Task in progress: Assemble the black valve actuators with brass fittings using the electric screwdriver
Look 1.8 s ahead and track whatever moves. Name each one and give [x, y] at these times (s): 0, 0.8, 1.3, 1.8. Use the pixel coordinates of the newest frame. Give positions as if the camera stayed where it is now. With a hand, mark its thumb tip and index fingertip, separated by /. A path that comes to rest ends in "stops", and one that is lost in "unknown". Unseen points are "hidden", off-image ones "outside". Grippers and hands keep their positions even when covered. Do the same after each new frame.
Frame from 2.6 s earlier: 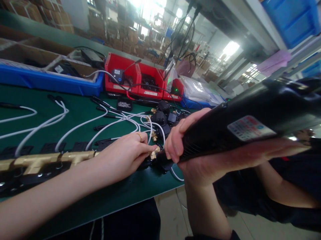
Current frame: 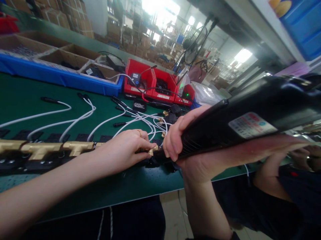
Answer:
left hand: [152, 154]/[154, 158] [149, 148]/[151, 155] [147, 148]/[147, 157] [149, 150]/[150, 155]

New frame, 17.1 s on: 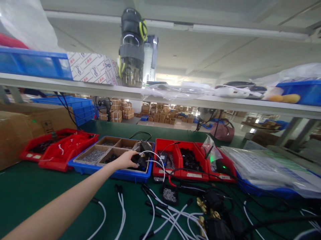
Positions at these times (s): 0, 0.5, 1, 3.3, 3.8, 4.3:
black electric screwdriver: hidden outside hidden hidden [231, 186] hidden
black power adapter with white cable: [139, 161] [134, 164] [134, 164] [142, 160] [135, 167] [135, 167]
left hand: [141, 159]/[141, 155] [104, 184]/[109, 172] outside/[57, 218] [146, 162]/[148, 157] unknown

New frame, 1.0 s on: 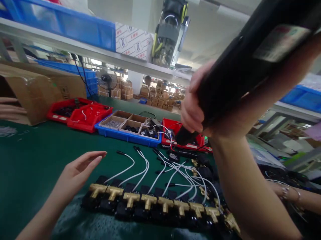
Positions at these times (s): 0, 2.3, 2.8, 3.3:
black electric screwdriver: [243, 70] hidden [230, 131] [211, 88]
left hand: [104, 158]/[105, 155] [157, 132]/[157, 130] unknown

